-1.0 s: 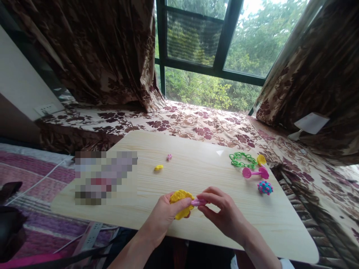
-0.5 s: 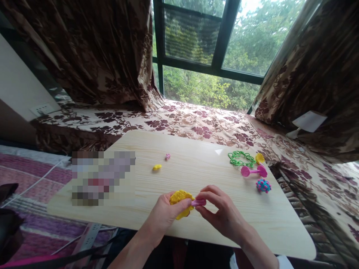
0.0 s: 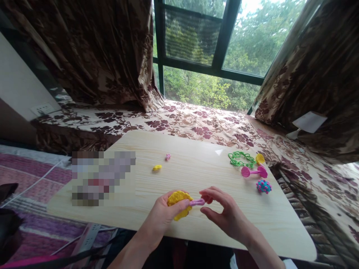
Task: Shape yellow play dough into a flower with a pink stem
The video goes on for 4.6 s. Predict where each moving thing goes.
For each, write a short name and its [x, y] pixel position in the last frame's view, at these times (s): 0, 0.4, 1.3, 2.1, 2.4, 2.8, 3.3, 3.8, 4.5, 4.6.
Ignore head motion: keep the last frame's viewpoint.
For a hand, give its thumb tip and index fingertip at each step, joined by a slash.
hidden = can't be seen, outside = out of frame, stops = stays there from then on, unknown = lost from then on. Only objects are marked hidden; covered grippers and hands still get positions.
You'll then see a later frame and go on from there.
yellow play dough flower with pink stem: [181, 203] [185, 206] [187, 210] [189, 212] [192, 213] [189, 212] [187, 215] [192, 202] [191, 196] [194, 193]
left hand: [189, 201]/[191, 197] [194, 205]/[197, 192] [200, 206]/[203, 208] [188, 193]/[192, 190] [189, 197]/[196, 193] [190, 198]/[198, 195] [194, 200]/[201, 200] [190, 200]/[195, 196] [188, 189]/[194, 188] [189, 193]/[193, 189]
right hand: [204, 210]/[199, 196] [205, 207]/[200, 207] [206, 203]/[202, 203] [196, 201]/[193, 203] [197, 199]/[196, 204] [196, 198]/[194, 202] [199, 203]/[194, 201] [204, 200]/[202, 196] [200, 198]/[197, 203] [202, 196]/[197, 198]

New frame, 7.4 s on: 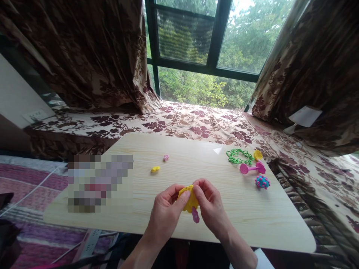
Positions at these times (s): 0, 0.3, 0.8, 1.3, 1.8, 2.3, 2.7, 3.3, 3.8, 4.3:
yellow play dough flower with pink stem: [190, 200] [187, 198] [187, 204] [189, 208] [188, 212] [190, 211] [192, 212] [192, 208] [193, 210] [191, 204]
left hand: [190, 192]/[193, 188] [185, 189]/[186, 186] [189, 194]/[190, 187] [192, 198]/[196, 193] [189, 199]/[194, 196] [192, 199]/[197, 192] [193, 200]/[197, 202] [191, 197]/[194, 190] [192, 199]/[198, 193] [187, 197]/[190, 190]
right hand: [197, 186]/[194, 191] [201, 184]/[194, 188] [198, 194]/[194, 196] [197, 195]/[195, 202] [197, 197]/[195, 198] [199, 197]/[197, 198] [198, 199]/[195, 200] [200, 196]/[195, 196] [200, 197]/[197, 204] [200, 195]/[197, 203]

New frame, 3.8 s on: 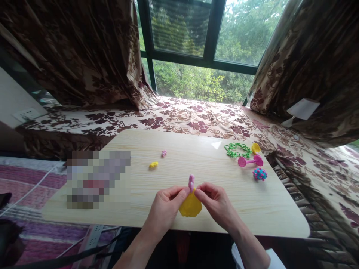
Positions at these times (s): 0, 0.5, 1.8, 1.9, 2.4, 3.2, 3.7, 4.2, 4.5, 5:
yellow play dough flower with pink stem: [191, 203] [188, 197] [190, 203] [190, 204] [189, 204] [186, 204] [182, 207] [186, 201] [184, 208] [192, 201]
left hand: [190, 192]/[195, 186] [184, 190]/[188, 183] [189, 192]/[193, 189] [191, 192]/[194, 190] [190, 192]/[193, 189] [185, 192]/[192, 185] [185, 195]/[191, 190] [188, 192]/[194, 186] [190, 195]/[195, 198] [207, 201]/[202, 201]
right hand: [197, 190]/[195, 196] [198, 187]/[195, 195] [196, 190]/[194, 193] [195, 190]/[194, 195] [195, 191]/[192, 195] [195, 198]/[184, 191] [191, 206]/[184, 202] [192, 192]/[190, 195] [196, 196]/[193, 185] [210, 207]/[205, 204]

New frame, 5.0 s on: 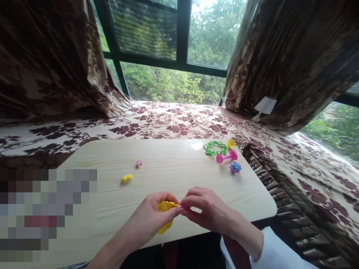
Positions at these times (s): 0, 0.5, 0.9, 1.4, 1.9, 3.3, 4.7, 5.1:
yellow play dough flower with pink stem: [167, 212] [167, 200] [166, 203] [160, 204] [158, 204] [160, 205] [154, 198] [153, 199]
left hand: [181, 208]/[179, 208] [180, 202]/[179, 200] [175, 204]/[176, 206] [168, 200]/[172, 202] [167, 201]/[170, 203] [168, 206]/[173, 204] [142, 202]/[150, 195] [139, 204]/[145, 196]
right hand: [185, 214]/[181, 212] [186, 212]/[183, 206] [181, 210]/[183, 215] [182, 216]/[185, 208] [183, 213]/[183, 212] [178, 205]/[175, 215] [174, 214]/[164, 203] [168, 193]/[170, 198]

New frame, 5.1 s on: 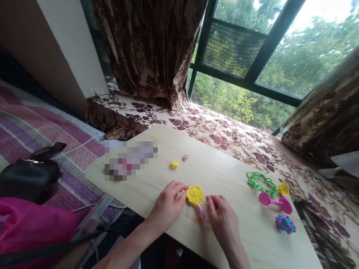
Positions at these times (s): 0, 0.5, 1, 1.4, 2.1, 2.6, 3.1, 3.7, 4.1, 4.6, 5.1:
yellow play dough flower with pink stem: [195, 197] [199, 189] [200, 190] [201, 194] [203, 206] [206, 215] [202, 216] [202, 216] [206, 220] stops
left hand: [187, 193]/[191, 190] [189, 198]/[195, 200] [196, 203]/[202, 210] [200, 207]/[198, 227] [200, 199]/[204, 195] [206, 206]/[212, 207] [207, 200]/[213, 201] [202, 201]/[208, 199] [207, 208]/[211, 205] [209, 209]/[216, 211] [205, 206]/[210, 199]
right hand: [209, 200]/[207, 205] [206, 197]/[202, 200] [207, 203]/[203, 207] [206, 207]/[202, 214] [212, 201]/[206, 201] [215, 202]/[212, 208] [214, 209]/[212, 204] [214, 212]/[213, 200] [216, 213]/[213, 209] [215, 216]/[211, 213] [218, 213]/[214, 208]

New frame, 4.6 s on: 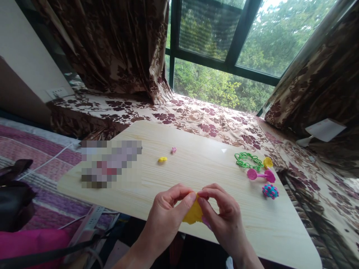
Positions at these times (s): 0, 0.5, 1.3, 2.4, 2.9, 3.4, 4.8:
yellow play dough flower with pink stem: [194, 210] [194, 208] [193, 210] [198, 213] [198, 214] [201, 210] [191, 200]
left hand: [195, 195]/[202, 196] [191, 194]/[196, 186] [192, 198]/[198, 193] [196, 198]/[202, 191] [196, 195]/[208, 197] [200, 197]/[208, 196] [197, 198]/[198, 194]
right hand: [202, 200]/[197, 199] [205, 198]/[201, 193] [206, 204]/[202, 193] [210, 202]/[206, 201] [210, 202]/[205, 203] [209, 202]/[205, 202] [208, 197]/[202, 199]

